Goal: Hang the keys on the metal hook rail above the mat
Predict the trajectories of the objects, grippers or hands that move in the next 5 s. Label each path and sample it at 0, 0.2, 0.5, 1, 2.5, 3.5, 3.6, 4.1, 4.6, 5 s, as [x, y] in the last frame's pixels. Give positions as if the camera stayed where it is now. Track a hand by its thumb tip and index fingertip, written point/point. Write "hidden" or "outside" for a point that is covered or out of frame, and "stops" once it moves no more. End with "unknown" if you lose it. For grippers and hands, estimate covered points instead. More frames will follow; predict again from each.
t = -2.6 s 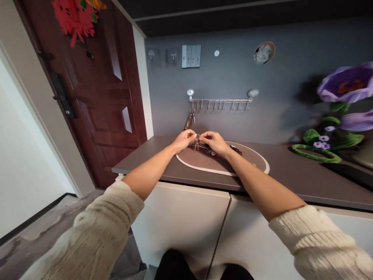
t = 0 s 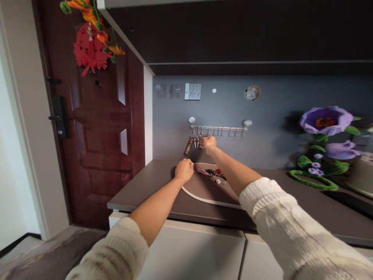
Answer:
keys with pink loop strap: [202, 172] [202, 172] [202, 172] [202, 172] [208, 165] [207, 160] [206, 162] [207, 170] [209, 173] [210, 171]
left hand: [191, 163]/[192, 166] [191, 163]/[192, 166] [192, 164]/[193, 167] [197, 170]/[198, 170] [202, 168]/[202, 169] [204, 164]/[203, 166] [203, 163]/[203, 164] [201, 157]/[200, 159] [200, 159]/[200, 162] [198, 158]/[197, 162]
right hand: [202, 138]/[200, 139] [205, 140]/[204, 139] [207, 146]/[206, 146] [210, 166]/[209, 167] [207, 164]/[208, 166] [208, 160]/[210, 159] [207, 160]/[211, 158] [208, 160]/[204, 159] [207, 162]/[206, 163] [209, 160]/[208, 162]

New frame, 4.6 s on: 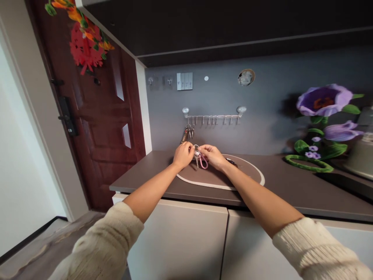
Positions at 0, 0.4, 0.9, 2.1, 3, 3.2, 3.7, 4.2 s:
keys with pink loop strap: [200, 159] [201, 157] [202, 139] [199, 133] stops
left hand: [193, 147]/[193, 149] [191, 146]/[191, 150] [189, 150]/[189, 154] [188, 151]/[187, 154] [187, 151]/[187, 154] [189, 153]/[189, 155] [192, 159]/[194, 158] [192, 160]/[192, 161]
right hand: [198, 149]/[198, 150] [200, 147]/[201, 149] [203, 130]/[202, 132] [202, 127]/[200, 127] [206, 133]/[205, 131] [207, 139]/[206, 137] [204, 152]/[201, 151] [203, 153]/[199, 152]

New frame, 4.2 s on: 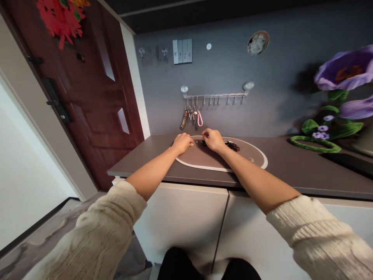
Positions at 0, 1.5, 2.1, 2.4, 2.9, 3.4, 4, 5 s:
small silver key: [197, 142] [196, 136] [196, 135] [198, 136] [199, 140] [197, 136] [201, 130] [204, 109]
left hand: [193, 144]/[193, 145] [193, 135]/[196, 137] [192, 135]/[195, 137] [194, 137]/[197, 137] [197, 136]/[198, 137] [194, 132]/[195, 134] [195, 135]/[196, 136] [196, 141]/[198, 143]
right hand: [205, 136]/[201, 135] [197, 140]/[197, 137] [199, 134]/[199, 137] [201, 131]/[200, 134] [199, 132]/[198, 135] [198, 133]/[199, 135] [202, 129]/[204, 130] [209, 104]/[207, 104]

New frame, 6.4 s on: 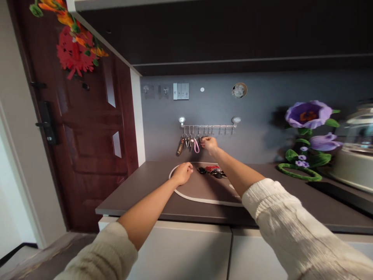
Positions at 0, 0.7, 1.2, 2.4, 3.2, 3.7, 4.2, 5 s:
small black-headed keys: [201, 170] [201, 170] [201, 172] [203, 165] [204, 164] [207, 162] [207, 141] [205, 140]
left hand: [191, 170]/[193, 169] [198, 164]/[200, 164] [201, 168]/[203, 169] [200, 160]/[201, 161] [202, 161]/[202, 161] [200, 161]/[202, 164] stops

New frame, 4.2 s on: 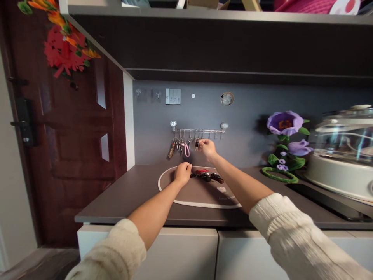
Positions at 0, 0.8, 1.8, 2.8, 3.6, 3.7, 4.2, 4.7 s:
left hand: [191, 165]/[192, 169] [191, 165]/[192, 169] [190, 165]/[191, 168] [188, 175]/[190, 175] [186, 172]/[189, 174] [186, 171]/[190, 173] [187, 167]/[190, 168] [191, 168]/[190, 166]
right hand: [199, 142]/[199, 142] [197, 138]/[197, 138] [200, 144]/[198, 146] [201, 168]/[199, 168] [200, 167]/[198, 168] [200, 167]/[198, 168] [199, 168]/[197, 168] [196, 172]/[192, 169]

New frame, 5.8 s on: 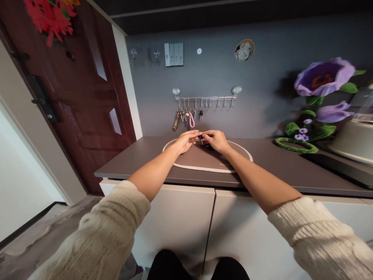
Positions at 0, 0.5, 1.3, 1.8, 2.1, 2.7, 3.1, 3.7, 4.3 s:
small black-headed keys: [200, 138] [203, 136] [207, 125] [208, 107] [207, 108] [206, 112] stops
left hand: [199, 134]/[199, 131] [198, 137]/[199, 134] [198, 143]/[201, 144] [200, 142]/[202, 144] [200, 142]/[202, 144] [199, 142]/[201, 143] [197, 141]/[199, 142] [197, 141]/[199, 142] [202, 144]/[204, 146]
right hand: [203, 135]/[200, 135] [206, 132]/[203, 131] [208, 121]/[208, 122] [211, 104]/[210, 105] [212, 106]/[208, 106] [212, 111]/[210, 110] [213, 112]/[210, 112] [212, 126]/[213, 126] [218, 136]/[217, 137]

